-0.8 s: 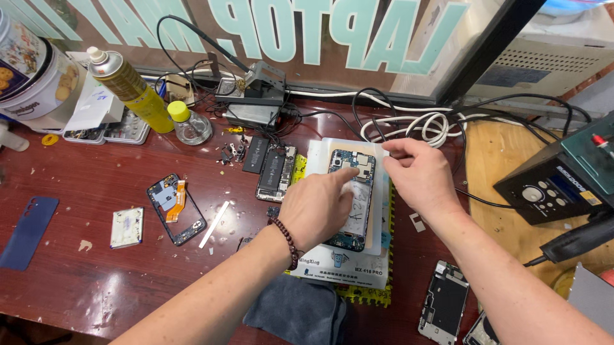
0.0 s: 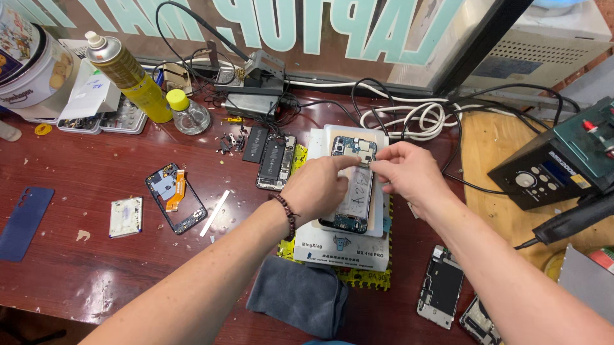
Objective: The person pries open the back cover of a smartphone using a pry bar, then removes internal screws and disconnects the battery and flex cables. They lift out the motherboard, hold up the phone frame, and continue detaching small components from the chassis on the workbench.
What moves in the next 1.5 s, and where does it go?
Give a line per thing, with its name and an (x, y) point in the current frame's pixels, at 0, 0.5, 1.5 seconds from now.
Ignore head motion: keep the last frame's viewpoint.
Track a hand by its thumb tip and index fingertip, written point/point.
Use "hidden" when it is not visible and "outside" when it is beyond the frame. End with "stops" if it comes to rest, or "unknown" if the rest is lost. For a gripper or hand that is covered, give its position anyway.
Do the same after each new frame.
orange flex cable: (177, 191) (177, 191) (201, 181)
left hand: (342, 180)/(357, 161) (348, 220)/(348, 207) (205, 189)/(201, 189)
right hand: (371, 164)/(375, 163) (370, 214)/(374, 207) (326, 215)/(325, 209)

